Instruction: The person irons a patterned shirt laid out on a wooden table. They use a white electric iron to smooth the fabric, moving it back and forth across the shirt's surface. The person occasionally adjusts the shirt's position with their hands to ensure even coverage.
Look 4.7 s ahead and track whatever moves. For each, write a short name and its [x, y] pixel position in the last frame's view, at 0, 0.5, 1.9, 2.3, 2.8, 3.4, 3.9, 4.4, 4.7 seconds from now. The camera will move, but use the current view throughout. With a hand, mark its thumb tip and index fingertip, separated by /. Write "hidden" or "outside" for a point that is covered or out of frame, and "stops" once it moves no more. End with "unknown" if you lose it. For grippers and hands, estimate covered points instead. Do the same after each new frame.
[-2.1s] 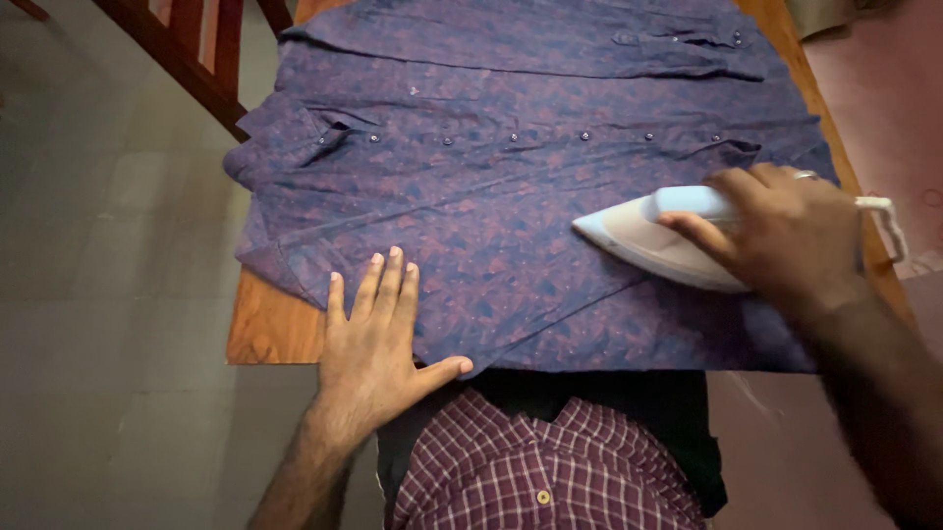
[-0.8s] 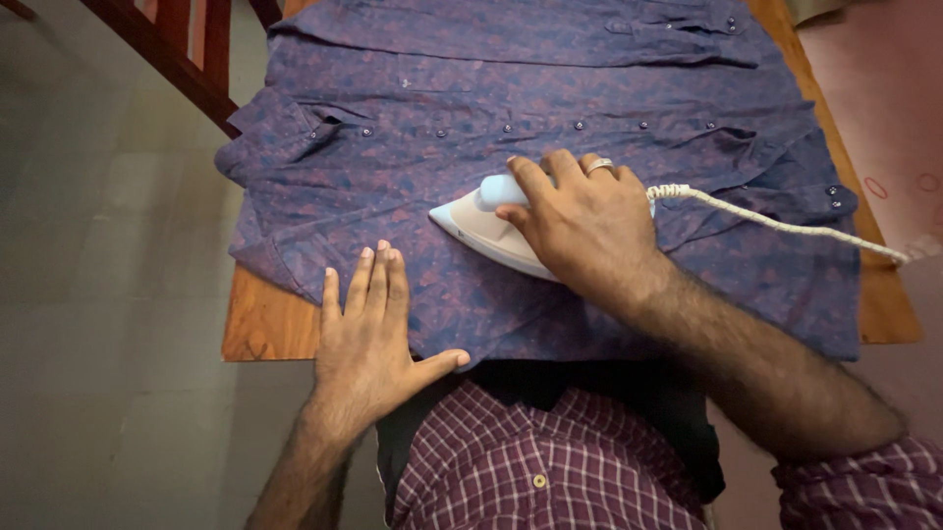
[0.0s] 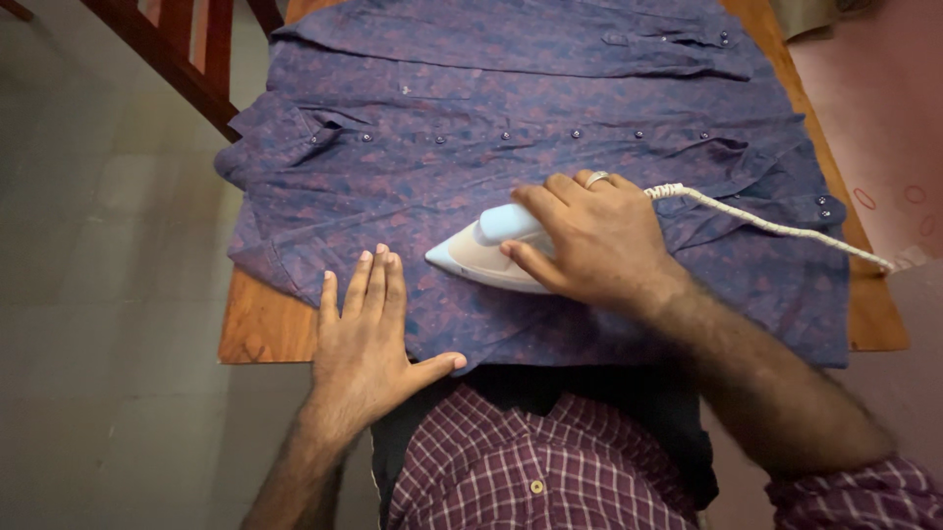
white and blue electric iron: [528, 246] [537, 278] [531, 222] [536, 216] [536, 216] [538, 217] [537, 208] [544, 243] [545, 245]
left hand: [459, 365]/[387, 254] [460, 365]/[386, 255] [463, 368]/[395, 257] [429, 290]/[376, 239] [406, 276]/[352, 226] [399, 274]/[353, 227] stops
right hand: [508, 248]/[523, 196] [536, 298]/[531, 250] [499, 214]/[532, 174] [501, 206]/[537, 171] [506, 212]/[536, 167] [506, 213]/[540, 171] [504, 203]/[543, 165] [523, 247]/[542, 212] [537, 247]/[540, 208]

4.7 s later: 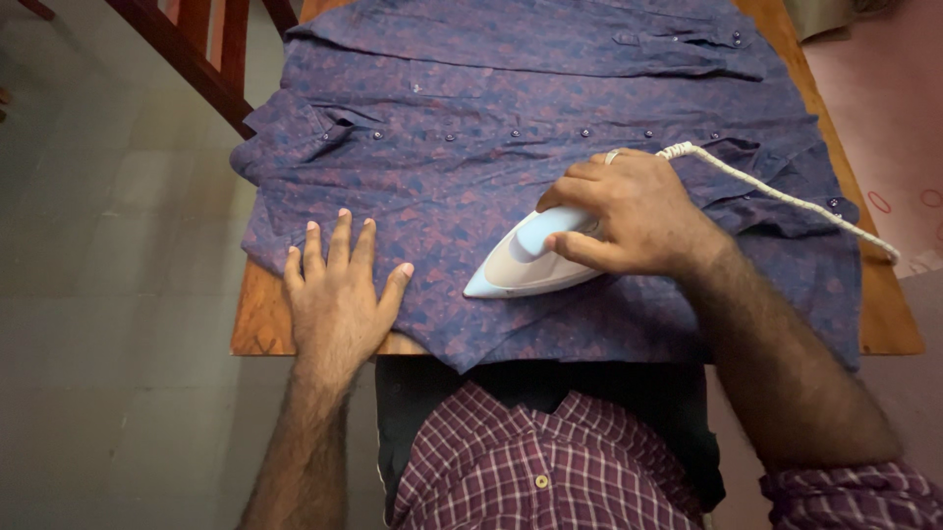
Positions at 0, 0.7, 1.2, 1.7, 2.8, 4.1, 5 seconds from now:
white and blue electric iron: [557, 241] [553, 197] [551, 203] [547, 220] [548, 214] [551, 210] [548, 244]
right hand: [549, 242]/[553, 204] [524, 171]/[553, 143] [522, 178]/[553, 152] [523, 207]/[541, 173] [521, 199]/[543, 163] [517, 186]/[547, 155] [529, 241]/[549, 203]

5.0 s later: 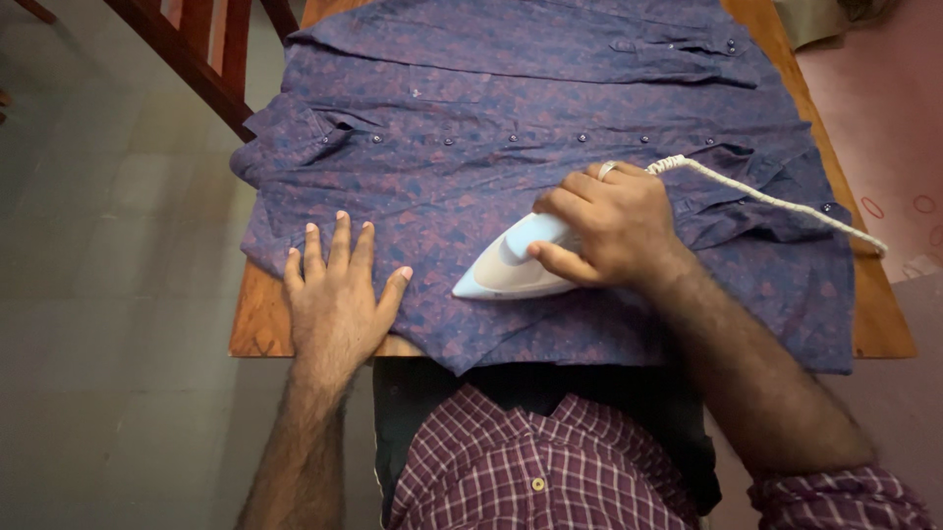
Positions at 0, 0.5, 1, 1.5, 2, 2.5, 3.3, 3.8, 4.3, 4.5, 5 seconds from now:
white and blue electric iron: [548, 247] [550, 205] [547, 219] [546, 239] [548, 241] [547, 219] [556, 201] [550, 227] [559, 247] [559, 246] [546, 218]
right hand: [529, 244]/[549, 206] [516, 182]/[549, 147] [514, 199]/[547, 168] [530, 191]/[558, 197] [533, 191]/[559, 196] [511, 187]/[555, 175] [532, 169]/[551, 143] [530, 202]/[551, 184] [548, 253]/[550, 214] [555, 258]/[546, 215] [522, 215]/[533, 172]

